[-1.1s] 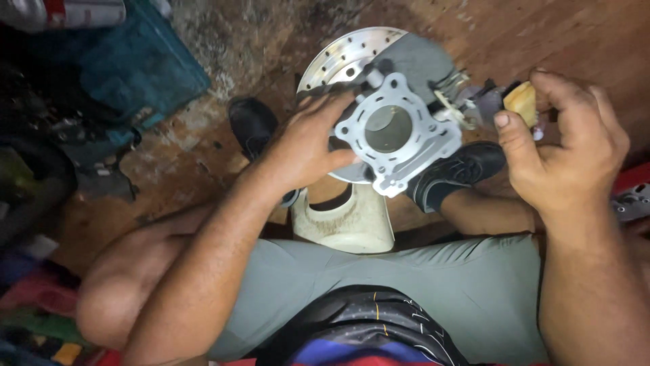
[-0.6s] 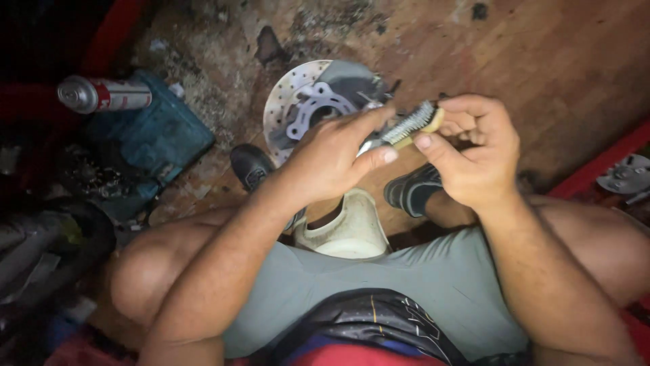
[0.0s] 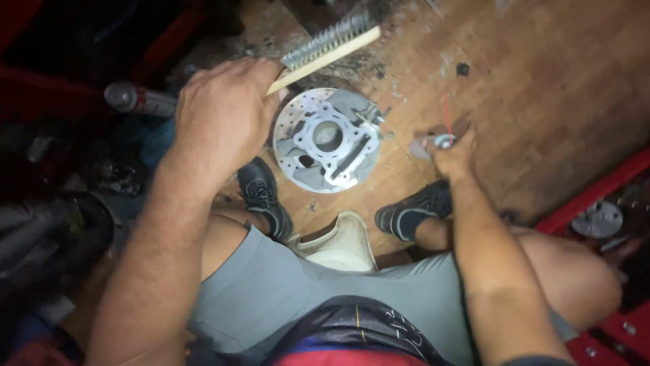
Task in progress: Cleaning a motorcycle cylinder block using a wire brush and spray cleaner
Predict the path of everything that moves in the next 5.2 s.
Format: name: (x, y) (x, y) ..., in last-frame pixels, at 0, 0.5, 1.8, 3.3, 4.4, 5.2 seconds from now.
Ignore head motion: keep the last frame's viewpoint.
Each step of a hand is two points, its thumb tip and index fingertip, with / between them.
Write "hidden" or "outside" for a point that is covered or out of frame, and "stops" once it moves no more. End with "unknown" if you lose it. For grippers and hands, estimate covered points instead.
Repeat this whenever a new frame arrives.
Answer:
wire brush with wooden handle: (310, 61) (252, 65) (263, 99) (264, 95) (264, 99) (257, 102)
teal-rimmed spray can with red straw: (435, 145) (426, 148) (398, 192) (422, 183) (442, 202) (462, 215)
left hand: (274, 93)/(272, 67) (230, 101)/(228, 94) (231, 123)/(237, 115) (233, 118)/(233, 110) (229, 120)/(236, 110) (221, 125)/(232, 108)
right hand: (430, 138)/(472, 115) (428, 148)/(451, 135) (391, 200)/(382, 174) (412, 193)/(408, 162) (430, 213)/(431, 179) (441, 231)/(451, 192)

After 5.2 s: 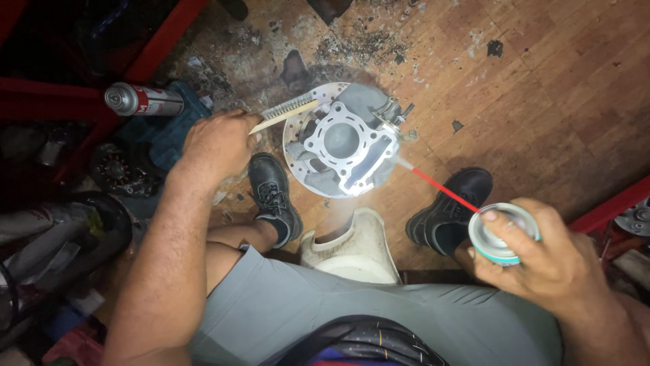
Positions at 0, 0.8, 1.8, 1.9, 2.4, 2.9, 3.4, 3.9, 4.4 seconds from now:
teal-rimmed spray can with red straw: (503, 237) (494, 238) (462, 211) (464, 218) (464, 236) (486, 243) (502, 232) (506, 221) (473, 206)
left hand: (244, 140)/(255, 122) (250, 144)/(253, 131) (244, 151)/(250, 135) (242, 151)/(250, 135) (245, 148)/(250, 134) (247, 147)/(251, 129) (246, 149)/(250, 131) (246, 148)/(251, 131) (256, 146)/(259, 131)
right hand: (478, 251)/(490, 213) (476, 244)/(478, 216) (452, 226)/(442, 194) (457, 229)/(447, 197) (461, 244)/(447, 220) (478, 262)/(464, 229) (491, 243)/(482, 211) (490, 230)/(494, 197) (464, 225)/(459, 186)

